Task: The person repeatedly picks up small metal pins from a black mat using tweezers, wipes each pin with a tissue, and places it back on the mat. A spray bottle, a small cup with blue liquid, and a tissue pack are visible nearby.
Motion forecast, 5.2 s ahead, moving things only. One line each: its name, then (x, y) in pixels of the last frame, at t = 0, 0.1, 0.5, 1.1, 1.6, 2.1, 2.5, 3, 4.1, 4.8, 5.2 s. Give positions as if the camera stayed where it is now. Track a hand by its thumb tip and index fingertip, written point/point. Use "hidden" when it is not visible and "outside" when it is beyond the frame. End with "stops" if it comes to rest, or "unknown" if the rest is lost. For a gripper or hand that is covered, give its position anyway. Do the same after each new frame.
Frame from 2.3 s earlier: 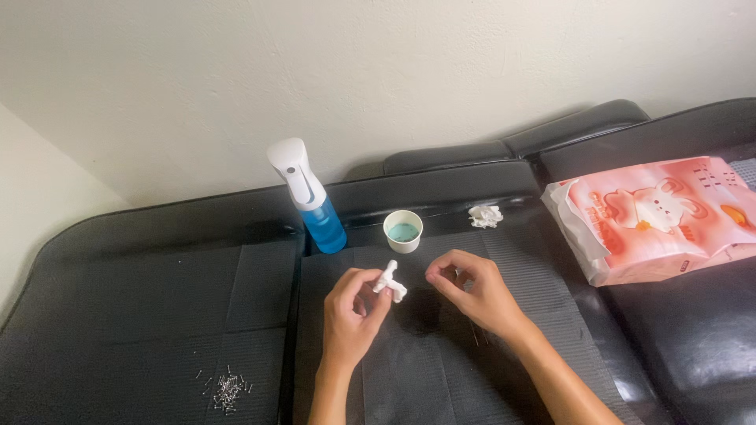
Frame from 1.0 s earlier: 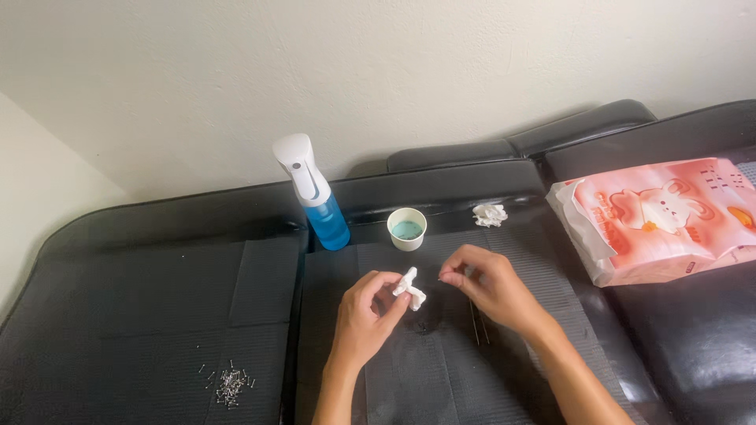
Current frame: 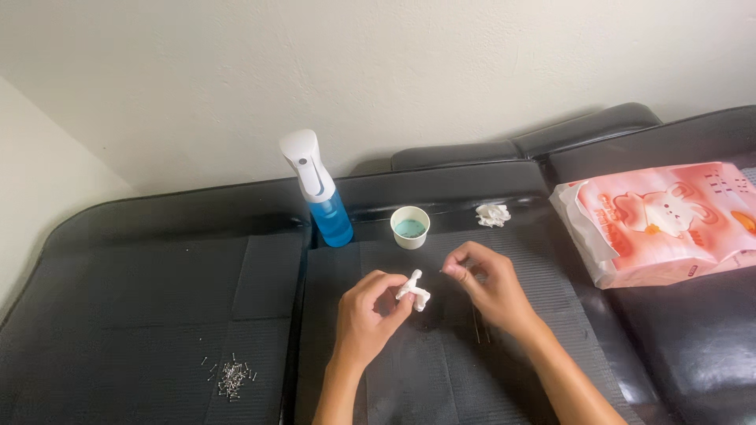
crumpled white tissue: (413, 290) (413, 290) (336, 297) (135, 398) (200, 366) (390, 257) (373, 263) stops
metal tweezers: (480, 321) (480, 321) (480, 321) (480, 321) (480, 321) (480, 321) (467, 290) (419, 200) (413, 208) (409, 208) (422, 238)
small metal pin: (443, 272) (455, 263) (392, 298) hidden hidden hidden hidden hidden hidden hidden hidden
left hand: (411, 295)/(409, 292) (409, 295)/(408, 293) (332, 303)/(335, 295) (130, 412)/(132, 397) (193, 379)/(199, 370) (383, 260)/(386, 254) (368, 270)/(370, 263) stops
right hand: (445, 266)/(448, 272) (460, 259)/(462, 265) (389, 288)/(394, 295) (217, 372)/(219, 377) (295, 329)/(290, 326) (453, 299)/(489, 303) (458, 265)/(480, 281) (419, 203)/(424, 204) (414, 211)/(421, 210) (412, 208)/(422, 210) (425, 242)/(435, 247)

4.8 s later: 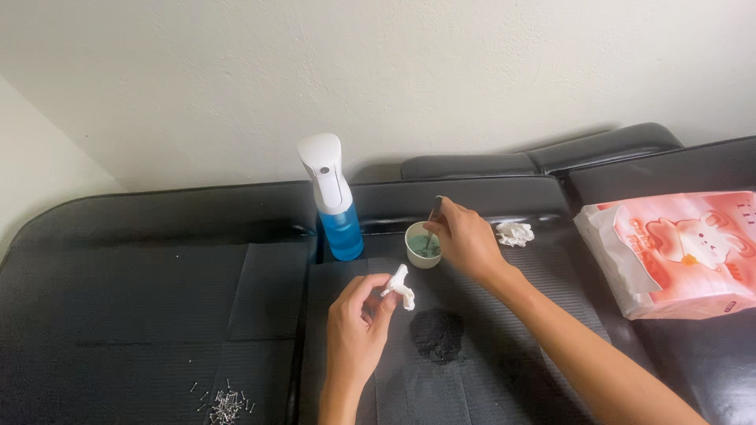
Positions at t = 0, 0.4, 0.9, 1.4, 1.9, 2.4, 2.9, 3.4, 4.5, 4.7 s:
crumpled white tissue: (400, 287) (396, 285) (399, 291) (399, 292) (400, 290) (402, 293) (404, 293) (403, 292) (432, 307) (450, 315)
metal tweezers: (432, 224) (453, 269) (505, 323) (522, 313) (514, 326) stops
small metal pin: hidden (438, 294) (439, 327) (439, 327) (439, 327) (439, 327) (439, 327) (439, 327) (462, 318) hidden
left hand: (397, 290)/(398, 289) (391, 292)/(393, 286) (396, 298)/(396, 290) (395, 298)/(398, 293) (396, 298)/(399, 294) (396, 299)/(400, 295) (399, 301)/(399, 297) (397, 300)/(400, 296) (428, 314)/(428, 308) (450, 323)/(443, 314)
right hand: (431, 223)/(441, 226) (450, 263)/(460, 269) (479, 285)/(487, 294) (488, 307)/(488, 294) (477, 296)/(479, 286) (472, 298)/(465, 298) (469, 299)/(465, 300) (458, 310)/(456, 311) (468, 303)/(466, 305) (462, 304)/(460, 308)

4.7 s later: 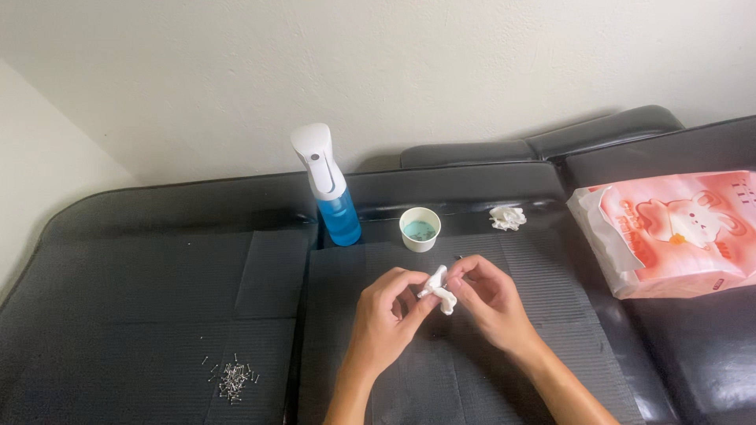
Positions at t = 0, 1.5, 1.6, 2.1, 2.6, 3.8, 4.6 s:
right hand: (451, 279)/(450, 284) (443, 293)/(443, 297) (444, 293)/(444, 299) (444, 291)/(445, 297) (445, 289)/(443, 289) (444, 295)/(438, 292) (447, 299)/(441, 296)

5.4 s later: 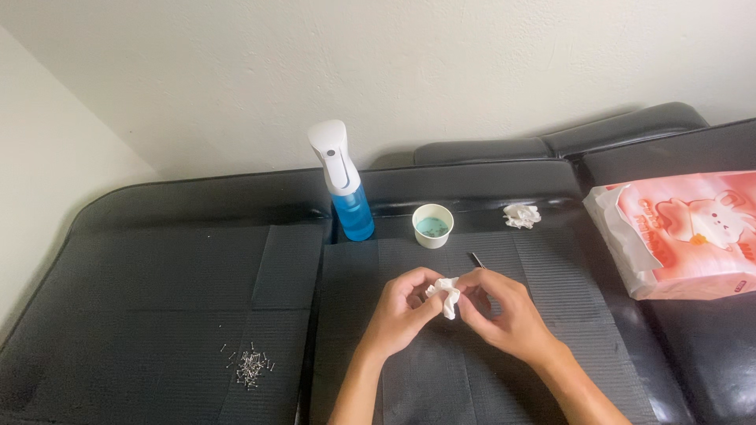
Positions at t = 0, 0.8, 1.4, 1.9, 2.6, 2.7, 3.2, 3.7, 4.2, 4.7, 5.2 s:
crumpled white tissue: (445, 295) (444, 289) (445, 287) (452, 290) (450, 290) (450, 290) (453, 291) (450, 290) (434, 276) (246, 317) (170, 380)
left hand: (450, 292)/(450, 295) (443, 292)/(443, 285) (443, 290)/(445, 287) (449, 295)/(452, 289) (449, 294)/(453, 291) (450, 295)/(455, 289) (454, 292)/(456, 288) (450, 292)/(451, 289) (428, 282)/(433, 277) (240, 331)/(251, 315) (161, 392)/(179, 379)
right hand: (458, 299)/(455, 296) (462, 290)/(463, 294) (464, 292)/(465, 296) (458, 293)/(465, 298) (458, 294)/(453, 281) (457, 292)/(453, 282) (464, 281)/(458, 285) (459, 290)/(458, 291) (483, 289)/(482, 289) (333, 344)/(332, 346) (256, 369)/(258, 370)

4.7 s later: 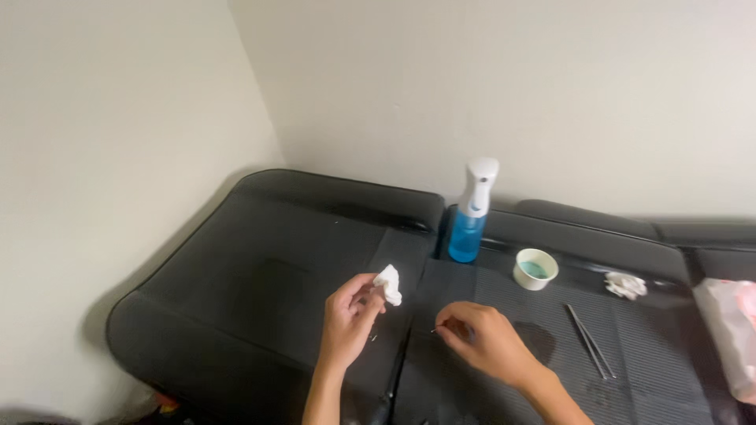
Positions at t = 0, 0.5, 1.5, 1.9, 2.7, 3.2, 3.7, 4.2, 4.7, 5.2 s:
crumpled white tissue: (389, 283) (309, 315) (480, 292) (508, 281) (497, 290) (497, 293) (501, 298) (499, 299) (497, 301) (479, 305)
metal tweezers: (589, 341) (589, 341) (589, 341) (593, 326) (555, 248) (596, 268) (654, 283) (722, 290) stops
small metal pin: hidden hidden hidden hidden hidden (553, 311) (548, 331) stops
left hand: (384, 292)/(390, 285) (304, 321)/(313, 318) (478, 293)/(474, 297) (509, 276)/(510, 284) (496, 287)/(495, 298) (498, 291)/(497, 299) (501, 295)/(497, 302) (499, 296)/(499, 304) (497, 300)/(491, 307) (476, 302)/(470, 310)
right hand: (442, 332)/(441, 333) (364, 334)/(365, 336) (613, 348)/(624, 334) (591, 340)/(608, 354) (537, 261)/(543, 255) (560, 299)/(567, 292) (595, 315)/(595, 310) (620, 342)/(630, 331) (626, 342)/(633, 333) (621, 347)/(631, 334)

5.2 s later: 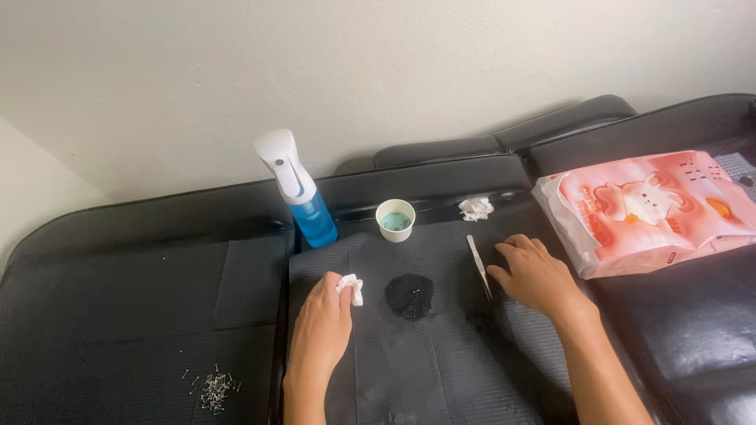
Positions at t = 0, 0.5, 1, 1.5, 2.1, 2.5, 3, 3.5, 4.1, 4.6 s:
crumpled white tissue: (351, 288) (376, 276) (384, 278) (388, 282) (391, 282) (395, 284) (405, 286) stops
left hand: (346, 287)/(345, 297) (372, 278)/(372, 279) (382, 277)/(383, 280) (386, 280)/(388, 286) (390, 281)/(389, 286) (394, 283)/(392, 288) (408, 283)/(412, 279) (404, 283)/(408, 284) stops
right hand: (491, 268)/(498, 250) (441, 277)/(437, 275) (426, 290)/(425, 290) (419, 292)/(416, 290) (414, 297)/(412, 296) (413, 290)/(420, 294) (413, 273)/(412, 277) (421, 276)/(421, 278) stops

